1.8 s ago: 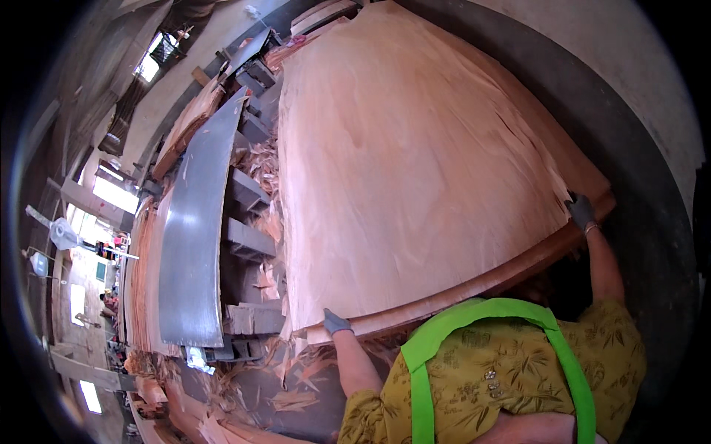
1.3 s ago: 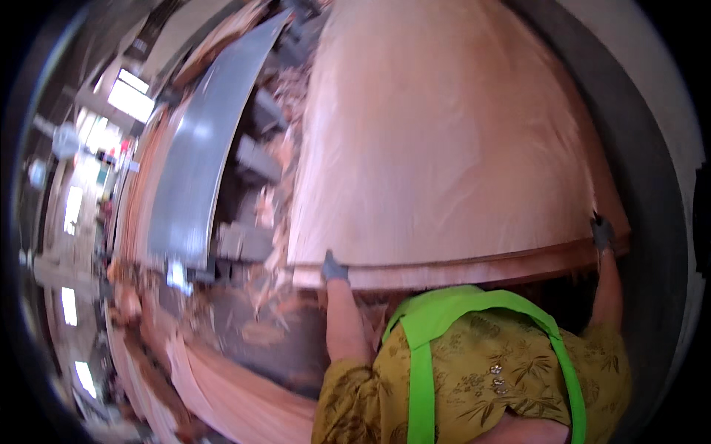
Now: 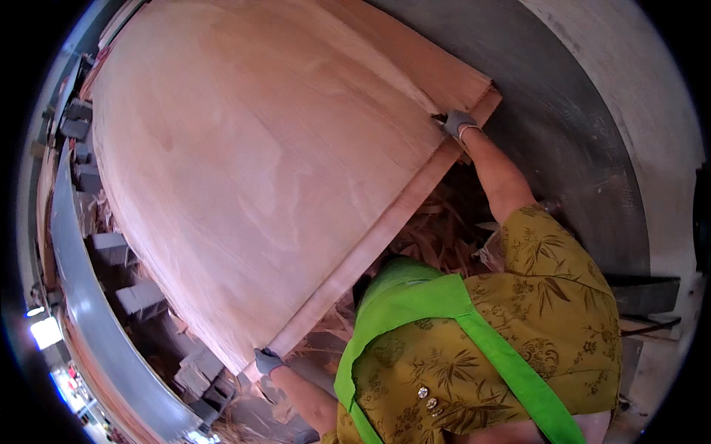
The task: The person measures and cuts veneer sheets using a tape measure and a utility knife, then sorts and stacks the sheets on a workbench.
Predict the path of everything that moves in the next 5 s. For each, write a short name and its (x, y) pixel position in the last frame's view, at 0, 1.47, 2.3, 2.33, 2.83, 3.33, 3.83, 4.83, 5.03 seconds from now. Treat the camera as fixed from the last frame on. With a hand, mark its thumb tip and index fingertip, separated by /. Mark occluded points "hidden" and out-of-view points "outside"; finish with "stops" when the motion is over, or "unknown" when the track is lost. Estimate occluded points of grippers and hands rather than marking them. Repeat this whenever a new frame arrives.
wide smooth veneer sheet: (250, 161) (222, 117) stops
long bamboo pole: hidden (438, 30) (192, 234) (184, 257) (137, 349) (134, 346) (142, 369) (142, 430) (142, 436)
black utility knife: (440, 119) hidden (365, 300) (347, 313) (228, 365) (221, 378) (219, 399) (171, 435) (168, 438)
left hand: (254, 347)/(261, 348) (299, 292)/(278, 287) (306, 369)/(287, 366) (306, 378)/(288, 374) (316, 437)/(310, 436) outside outside outside outside
right hand: (437, 121)/(448, 119) (568, 169)/(573, 165) (354, 307)/(362, 309) (340, 321)/(349, 322) (227, 372)/(234, 372) (217, 383)/(220, 381) (214, 401)/(218, 401) (173, 436)/(176, 436) (171, 440)/(173, 440)

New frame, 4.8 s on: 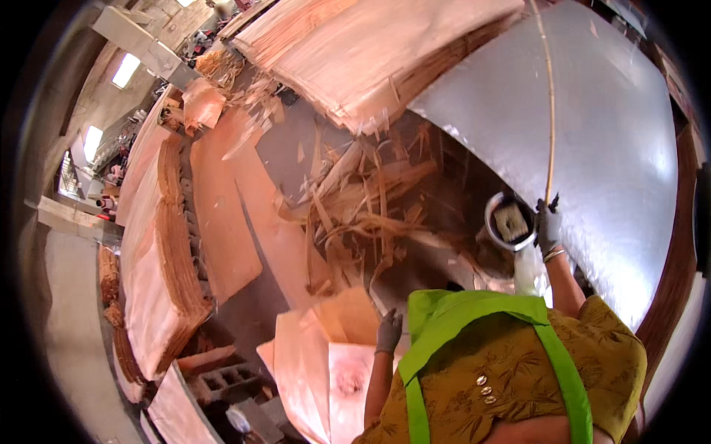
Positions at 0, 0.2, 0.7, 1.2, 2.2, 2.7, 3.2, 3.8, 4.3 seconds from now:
long bamboo pole: (552, 105) (486, 64) (376, 40) (346, 21) (308, 44) (337, 45) stops
creased thin veneer sheet: (389, 50) (389, 50) (389, 50) (389, 50) (389, 50) (389, 50) (354, 49) (343, 41) (345, 41)
black utility knife: (554, 203) (508, 158) (394, 113) (344, 86) (289, 78) (343, 120) (349, 108) (346, 81) (341, 88)
left hand: (400, 316)/(394, 309) (371, 287)/(368, 285) (274, 211)/(273, 211) (253, 152)/(255, 152) (272, 73)/(276, 75) (267, 86)/(270, 88) stops
right hand: (542, 199)/(539, 207) (493, 159)/(494, 166) (385, 113)/(385, 117) (337, 88)/(338, 92) (285, 79)/(287, 80) (341, 116)/(344, 119) (346, 106)/(350, 110) (346, 82)/(347, 85) (343, 88)/(344, 89)

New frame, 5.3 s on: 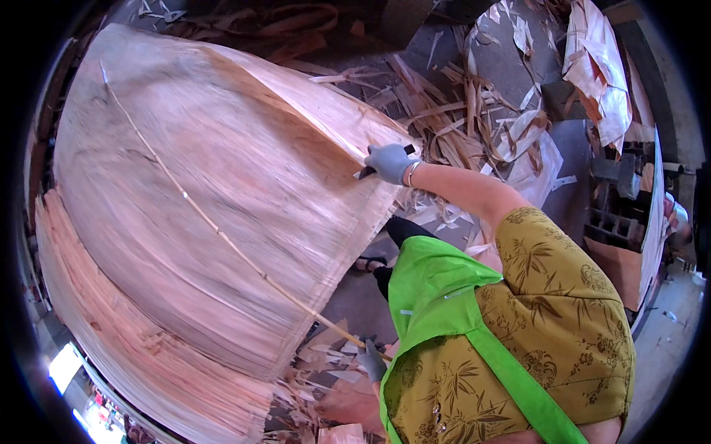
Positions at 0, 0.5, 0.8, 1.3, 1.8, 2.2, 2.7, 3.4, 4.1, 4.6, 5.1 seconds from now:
long bamboo pole: (209, 222) (196, 215) (194, 182) (198, 151) (207, 145) (214, 145) (230, 145) (231, 141) (231, 144) (230, 147) (200, 129)
creased thin veneer sheet: (211, 189) (204, 196) (195, 195) (185, 198) (188, 193) (193, 190) (196, 187) (198, 183) (196, 187) (199, 186) (181, 188)
black utility knife: (373, 169) (337, 129) (294, 150) (320, 223) (341, 194) (361, 173) (371, 179) (356, 201) (360, 200) (368, 184) (310, 164)
left hand: (367, 340)/(367, 336) (345, 335)/(325, 334) (327, 286)/(324, 275) (300, 202)/(302, 205) (305, 208)/(310, 207) (313, 205)/(317, 207) (343, 203)/(340, 205) (343, 199)/(341, 200) (339, 205)/(343, 206) (335, 210)/(341, 211) (343, 205)/(349, 209)
right hand: (374, 167)/(374, 163) (331, 136)/(337, 137) (290, 168)/(302, 166) (324, 229)/(324, 220) (333, 210)/(342, 195) (350, 187)/(351, 186) (357, 190)/(359, 191) (356, 206)/(346, 195) (359, 205)/(354, 197) (365, 188)/(365, 181) (309, 172)/(324, 163)

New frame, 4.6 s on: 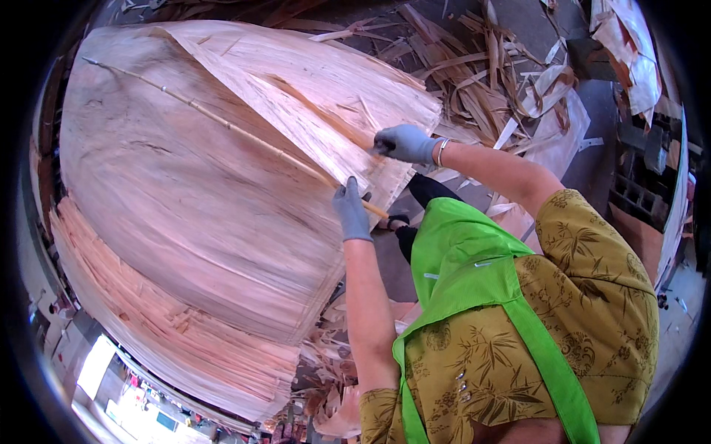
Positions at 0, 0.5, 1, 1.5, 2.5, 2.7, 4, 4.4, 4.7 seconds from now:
long bamboo pole: (228, 124) (195, 110) (164, 148) (145, 223) (176, 241) (169, 240) hidden hidden (337, 315)
creased thin veneer sheet: (203, 166) (179, 173) (169, 186) (144, 252) (181, 237) (193, 233) (189, 252) (206, 246) (221, 286)
black utility knife: (383, 148) (316, 131) (304, 114) (221, 244) (258, 235) (272, 177) (228, 312) (289, 252) (311, 292)
left hand: (349, 178)/(355, 178) (357, 171)/(364, 174) (327, 242)/(304, 244) (317, 311)/(304, 309) (297, 315)/(285, 311) (291, 312)/(280, 309) (336, 284)/(336, 280) (350, 296)/(352, 292) (348, 324)/(352, 318)
right hand: (380, 152)/(380, 144) (316, 140)/(332, 128) (308, 122)/(295, 97) (223, 249)/(208, 229) (261, 243)/(260, 239) (268, 186)/(275, 174) (231, 315)/(229, 310) (285, 256)/(292, 258) (306, 298)/(311, 295)

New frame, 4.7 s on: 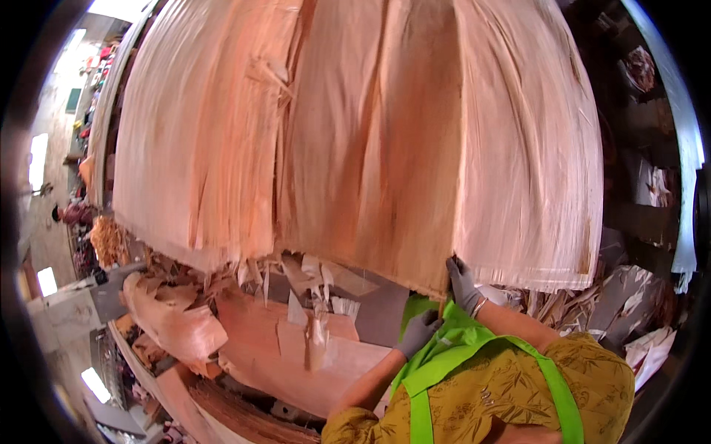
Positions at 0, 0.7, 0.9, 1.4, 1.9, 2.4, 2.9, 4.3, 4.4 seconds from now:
long bamboo pole: (444, 302) (544, 332) (533, 360) (574, 378) (619, 383) (643, 384) hidden (687, 283) (687, 284)
creased thin veneer sheet: (394, 139) (452, 145) (475, 138) (651, 166) hidden hidden hidden hidden hidden
black utility knife: (458, 263) (572, 279) (564, 305) (603, 351) (629, 379) (666, 356) hidden (693, 271) (692, 272)
left hand: (441, 318)/(440, 317) (382, 258)/(381, 247) (418, 273)/(409, 257) (611, 366)/(624, 345) (641, 388)/(654, 371) unknown
right hand: (447, 261)/(444, 262) (551, 277)/(550, 272) (549, 299)/(551, 307) (594, 346)/(592, 349) (625, 376)/(625, 375) (666, 351)/(664, 352) unknown

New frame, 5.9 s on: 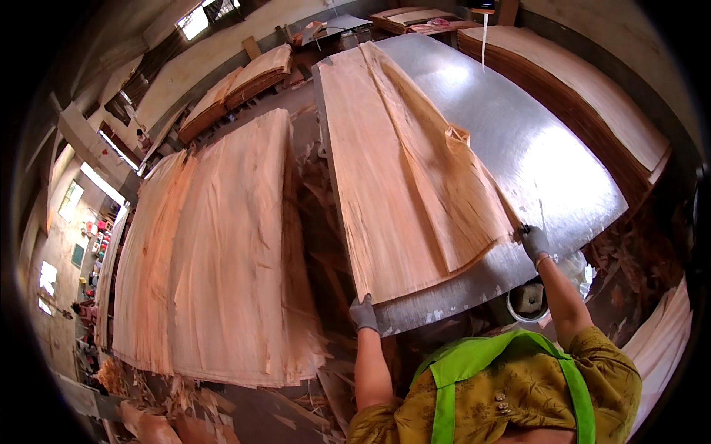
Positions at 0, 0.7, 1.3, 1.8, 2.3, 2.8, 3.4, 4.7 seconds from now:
long bamboo pole: (505, 202) (514, 232) (532, 269) (523, 289) (528, 271) (515, 158) (452, 201) (436, 216)
creased thin veneer sheet: (409, 172) (411, 181) (425, 186) (404, 187) (438, 170) (461, 177) (465, 196) (465, 196)
black utility knife: (524, 231) (531, 250) (539, 275) (538, 279) (536, 284) (548, 272) (526, 278) (537, 261)
left hand: (368, 297)/(363, 295) (363, 316)/(356, 322) (390, 302)/(365, 299) (451, 277)/(443, 274) (552, 216)/(544, 205) (547, 248)/(542, 241) (470, 278)/(464, 267) (471, 347)/(463, 339)
right hand: (519, 231)/(522, 237) (524, 250)/(526, 254) (530, 276)/(531, 280) (539, 324)/(542, 322) (525, 288)/(526, 287) (542, 277)/(541, 274) (524, 285)/(524, 277) (515, 283)/(502, 274)

